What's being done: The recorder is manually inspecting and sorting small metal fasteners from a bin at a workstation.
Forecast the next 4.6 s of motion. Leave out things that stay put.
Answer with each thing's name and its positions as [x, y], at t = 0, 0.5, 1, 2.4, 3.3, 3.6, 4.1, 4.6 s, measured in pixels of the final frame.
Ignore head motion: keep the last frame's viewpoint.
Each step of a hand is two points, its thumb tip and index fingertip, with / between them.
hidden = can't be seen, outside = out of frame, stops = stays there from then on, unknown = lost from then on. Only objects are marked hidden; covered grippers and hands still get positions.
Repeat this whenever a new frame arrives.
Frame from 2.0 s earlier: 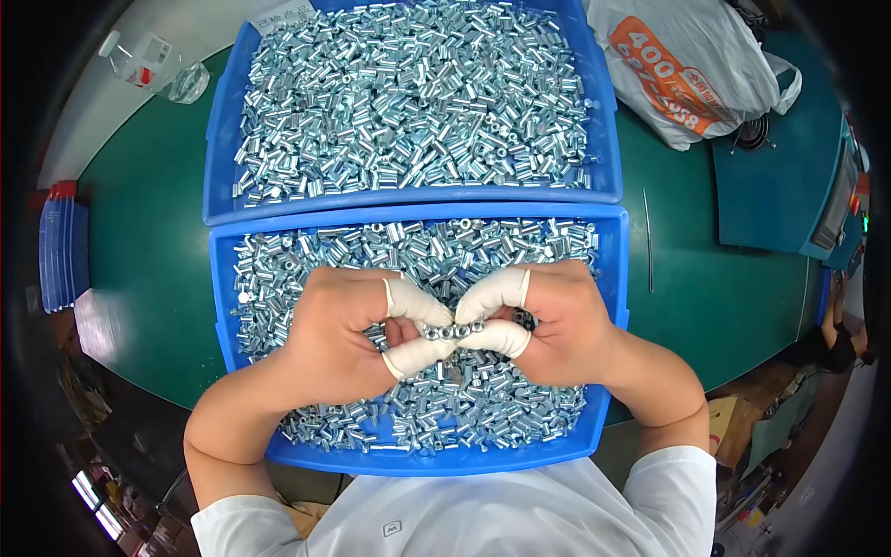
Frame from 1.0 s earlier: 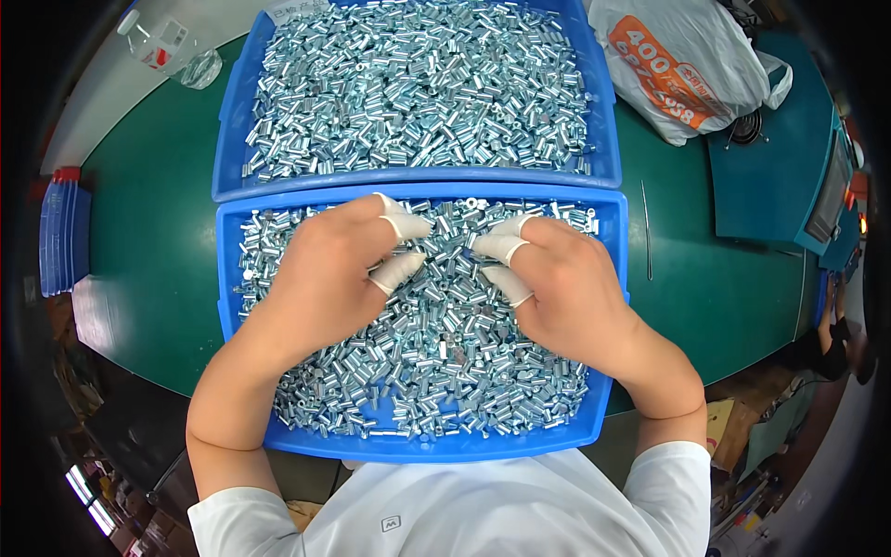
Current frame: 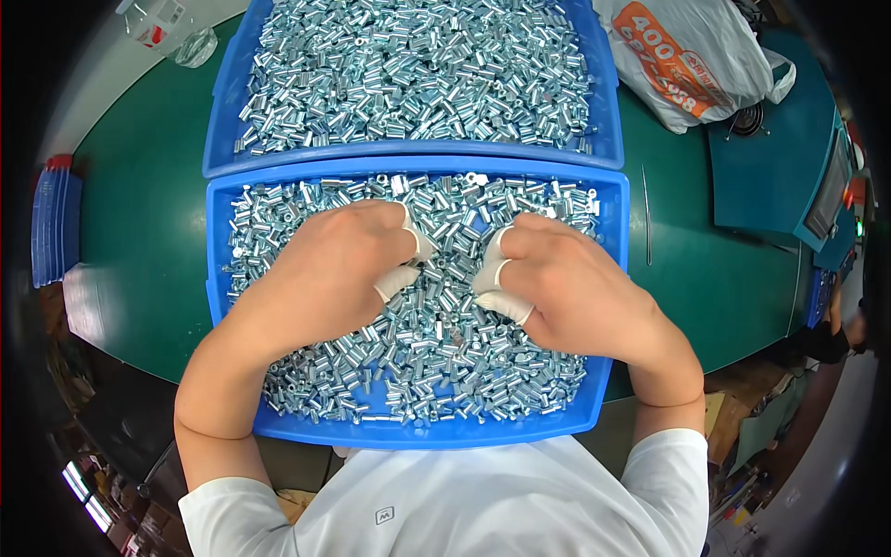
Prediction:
bunch of small silver fasteners: hidden hidden hidden hidden hidden hidden [462, 279] [463, 299]
left hand: [398, 272]/[412, 256] [401, 259]/[407, 238] [378, 284]/[392, 268] [376, 289]/[396, 274] [375, 286]/[393, 276] [377, 290]/[390, 275] [428, 300]/[429, 276] [448, 320]/[448, 291]
right hand: [504, 300]/[502, 290] [489, 293]/[481, 277] [500, 297]/[498, 273] [524, 270]/[501, 251] [516, 269]/[487, 254] [518, 275]/[489, 257] [479, 293]/[482, 269] [471, 313]/[470, 286]

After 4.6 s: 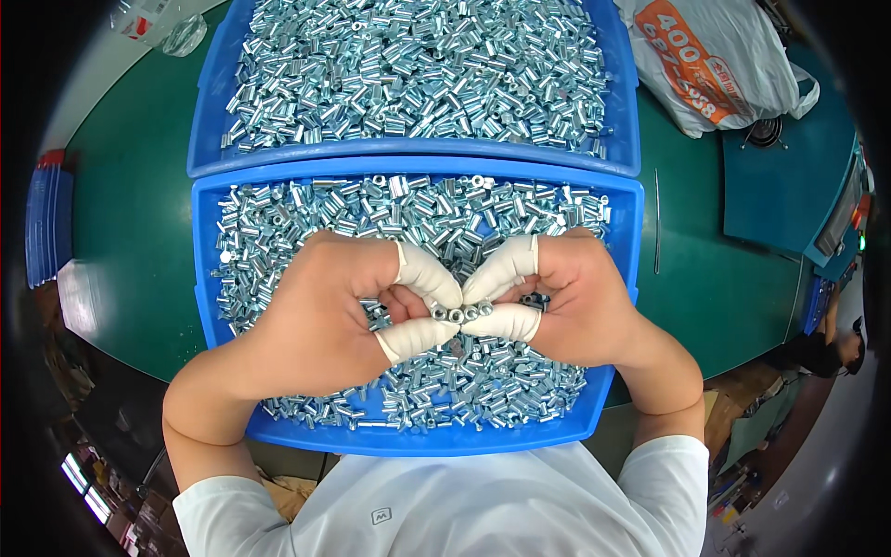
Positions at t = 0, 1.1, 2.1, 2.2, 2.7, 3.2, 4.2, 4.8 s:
bunch of small silver fasteners: [461, 313] [478, 343] [472, 338] [473, 335] [470, 338] [468, 326] [433, 259] hidden
left hand: [445, 335]/[445, 305] [452, 356]/[454, 336] [445, 352]/[451, 326] [446, 351]/[452, 325] [449, 354]/[455, 328] [451, 343]/[455, 319] [442, 277]/[438, 256] [352, 141]/[352, 100]
right hand: [469, 328]/[469, 299] [480, 356]/[487, 325] [479, 350]/[482, 318] [479, 347]/[483, 316] [477, 347]/[476, 320] [475, 353]/[479, 316] [526, 206]/[528, 145] [523, 230]/[508, 208]

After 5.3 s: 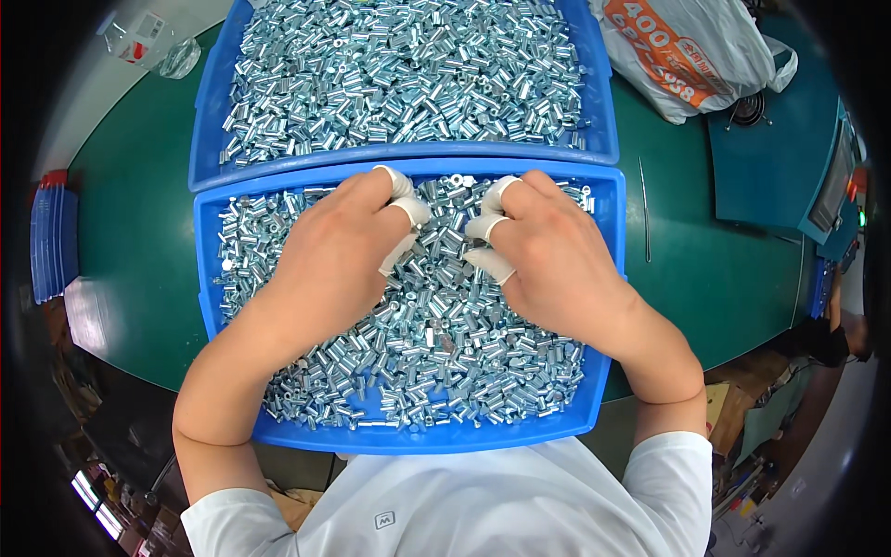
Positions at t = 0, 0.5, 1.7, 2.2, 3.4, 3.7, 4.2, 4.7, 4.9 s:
bunch of small silver fasteners: hidden hidden hidden hidden [447, 272] [446, 274] [447, 271] [451, 284] [451, 291]
left hand: [389, 242]/[420, 211] [369, 212]/[383, 194] [393, 246]/[403, 223] [396, 245]/[410, 223] [428, 281]/[430, 261] [434, 292]/[438, 264] [436, 288]/[434, 254] [436, 310]/[433, 279] [438, 321]/[436, 285]
right hand: [493, 255]/[483, 235] [489, 246]/[482, 219] [488, 250]/[453, 237] [485, 254]/[457, 233] [457, 286]/[453, 265] [459, 283]/[454, 268] [463, 283]/[455, 268] [461, 295]/[458, 272] [461, 306]/[459, 279]

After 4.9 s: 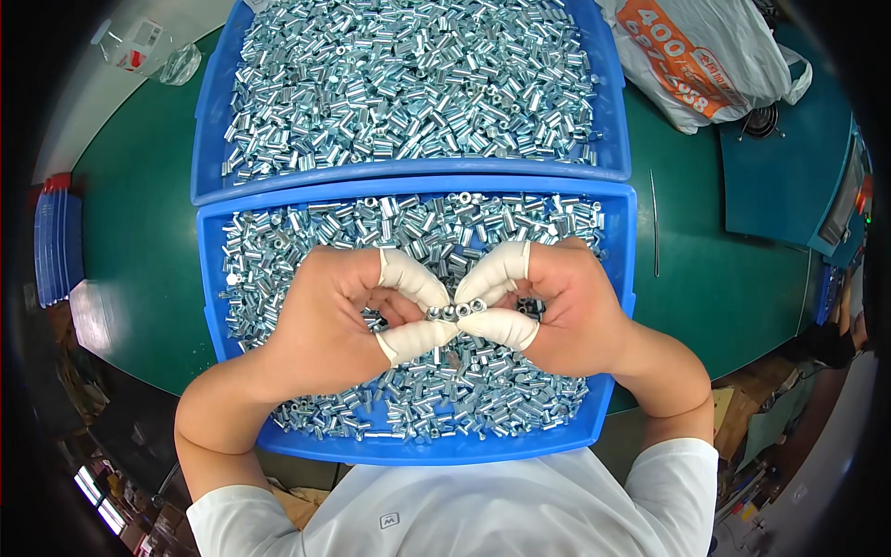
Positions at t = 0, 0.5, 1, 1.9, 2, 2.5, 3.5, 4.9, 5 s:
bunch of small silver fasteners: [455, 311] [454, 324] [456, 337] [464, 382] [464, 382] [466, 379] [468, 379] [460, 355] [459, 350]
left hand: [442, 340]/[440, 304] [445, 353]/[441, 318] [446, 358]/[444, 330] [448, 390]/[436, 372] [447, 391]/[437, 371] [455, 395]/[448, 369] [451, 387]/[435, 374] [450, 378]/[440, 351] [451, 375]/[441, 346]
right hand: [466, 325]/[464, 299] [462, 343]/[461, 317] [463, 356]/[464, 331] [478, 376]/[468, 359] [475, 378]/[468, 360] [474, 392]/[476, 364] [477, 396]/[482, 361] [469, 376]/[472, 347] [469, 373]/[472, 344]

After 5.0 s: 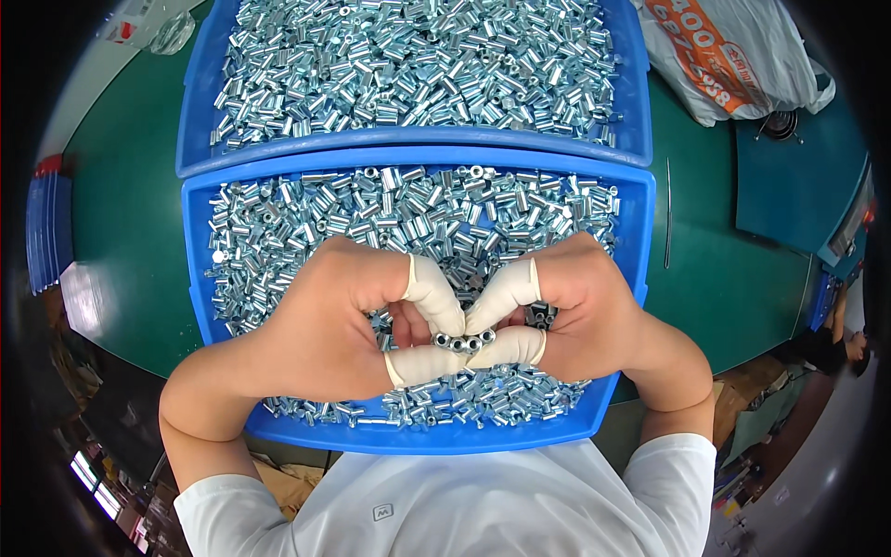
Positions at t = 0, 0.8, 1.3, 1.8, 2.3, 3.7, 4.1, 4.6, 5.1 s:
bunch of small silver fasteners: [464, 341] [458, 326] [435, 297] hidden hidden hidden hidden hidden hidden
left hand: [453, 367]/[444, 337] [452, 356]/[443, 320] [433, 313]/[424, 284] [330, 122]/[322, 70] [366, 228]/[363, 210] [410, 300]/[423, 273] [413, 285]/[422, 259] [412, 282]/[423, 262] [383, 275]/[396, 256]
right hand: [473, 365]/[478, 334] [467, 351]/[469, 318] [492, 272]/[487, 229] [533, 201]/[538, 126] [508, 239]/[507, 198] [491, 291]/[463, 258] [497, 290]/[472, 270] [517, 275]/[474, 252] [521, 270]/[483, 252]

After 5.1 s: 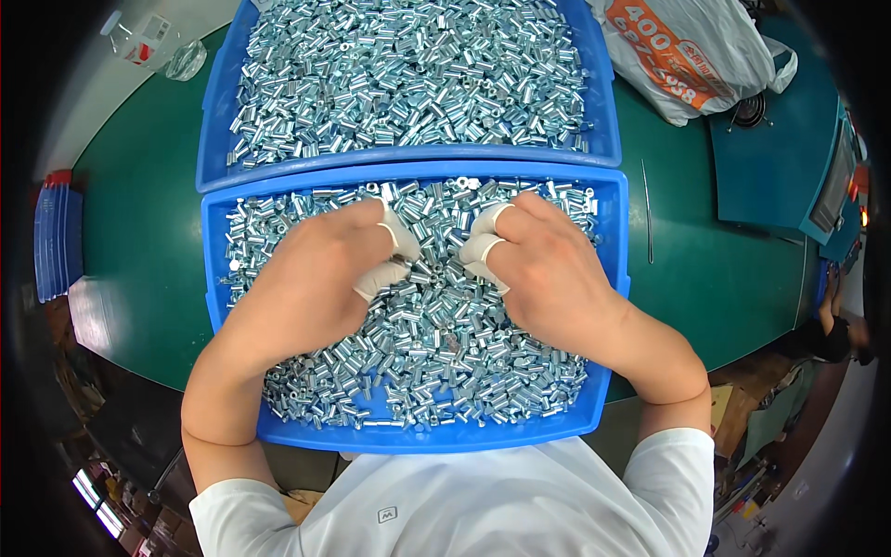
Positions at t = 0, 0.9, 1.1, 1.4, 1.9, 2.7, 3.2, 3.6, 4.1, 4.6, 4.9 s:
bunch of small silver fasteners: hidden hidden hidden hidden hidden hidden [483, 269] [453, 294] [457, 297] [457, 314] [461, 320]
left hand: [385, 278]/[397, 260] [381, 300]/[388, 287] [373, 300]/[387, 288] [374, 302]/[384, 291] [379, 302]/[394, 291] [381, 308]/[401, 293] [391, 306]/[403, 290] [438, 312]/[438, 286] [442, 315]/[448, 281] [443, 323]/[453, 294] [444, 335]/[449, 305]
right hand: [512, 271]/[475, 256] [495, 302]/[465, 293] [508, 284]/[476, 275] [504, 263]/[490, 251] [518, 262]/[510, 246] [512, 276]/[499, 264] [501, 276]/[489, 260] [467, 303]/[469, 283] [469, 311]/[465, 281] [466, 331]/[469, 302] [468, 332]/[468, 304]

